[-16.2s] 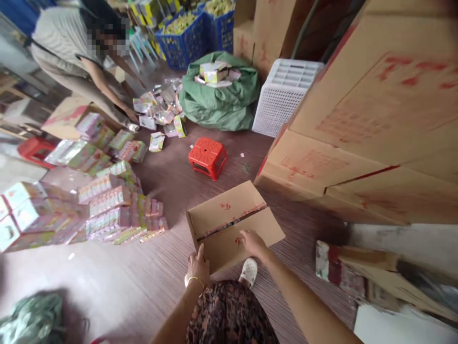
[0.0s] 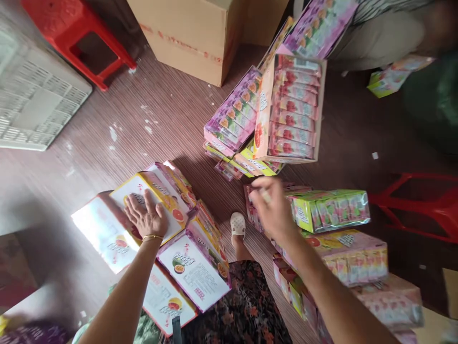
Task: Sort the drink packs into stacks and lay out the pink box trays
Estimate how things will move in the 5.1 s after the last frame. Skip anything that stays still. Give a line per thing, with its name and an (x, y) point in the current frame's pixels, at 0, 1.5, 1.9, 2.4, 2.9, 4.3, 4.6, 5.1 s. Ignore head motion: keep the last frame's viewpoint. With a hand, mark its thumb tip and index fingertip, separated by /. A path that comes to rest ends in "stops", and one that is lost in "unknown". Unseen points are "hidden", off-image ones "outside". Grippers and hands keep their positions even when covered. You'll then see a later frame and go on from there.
stack of drink boxes with orange-edged white top: (166, 301) (166, 301) (166, 301) (166, 301) (166, 301) (184, 288) (179, 293) (171, 280)
stack of drink boxes with purple-edged white top: (193, 270) (195, 262) (196, 260) (199, 259) (198, 271) stops
stack of drink boxes with yellow-edged white top: (147, 208) (149, 199) (154, 198) (154, 202) (153, 211) stops
left hand: (158, 204)/(147, 191) (184, 237)/(172, 221) (183, 235)/(172, 219) (184, 232)/(175, 217) (149, 277)/(143, 259) (183, 302)/(185, 304) (174, 334)/(181, 322) (108, 312)/(115, 301)
right hand: (256, 190)/(258, 183) (218, 253)/(214, 247) (215, 262)/(209, 256) (218, 259)/(211, 257) (198, 308)/(196, 300) (168, 290)/(165, 283) (168, 286)/(164, 279) (158, 271)/(156, 267)

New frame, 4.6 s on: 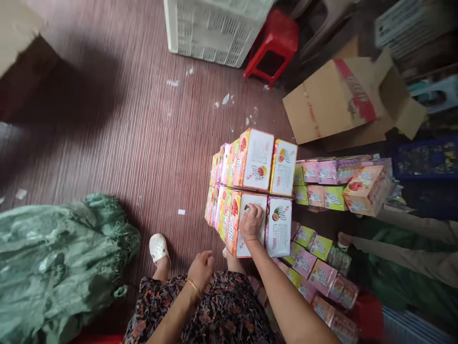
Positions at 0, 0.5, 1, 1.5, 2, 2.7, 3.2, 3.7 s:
stack of drink boxes with orange-edged white top: (255, 161) (255, 161) (255, 161) (258, 147) (259, 145) (289, 149) (284, 148) (289, 149)
stack of drink boxes with orange-edged white top: (249, 225) (243, 212) (258, 204) (251, 212) (254, 210) (255, 209) (253, 206) (284, 211)
stack of drink boxes with purple-edged white top: (280, 226) (280, 226) (280, 226) (280, 226) (280, 226) (287, 216) (280, 212) (308, 213)
stack of drink boxes with yellow-edged white top: (284, 168) (284, 168) (284, 168) (284, 168) (284, 168) (314, 162) (311, 164) (318, 163)
left hand: (210, 257)/(214, 252) (208, 190)/(207, 189) (246, 147)/(235, 141) (251, 147)/(248, 149) (253, 145)/(248, 148) (282, 147)/(277, 149) (279, 149)/(275, 148) (282, 149)/(281, 148)
right hand: (250, 212)/(246, 206) (238, 198)/(235, 195) (249, 211)/(249, 205) (248, 220)/(254, 214) (244, 215)/(257, 209) (246, 216)/(254, 206) (244, 216)/(252, 207) (280, 220)/(283, 211)

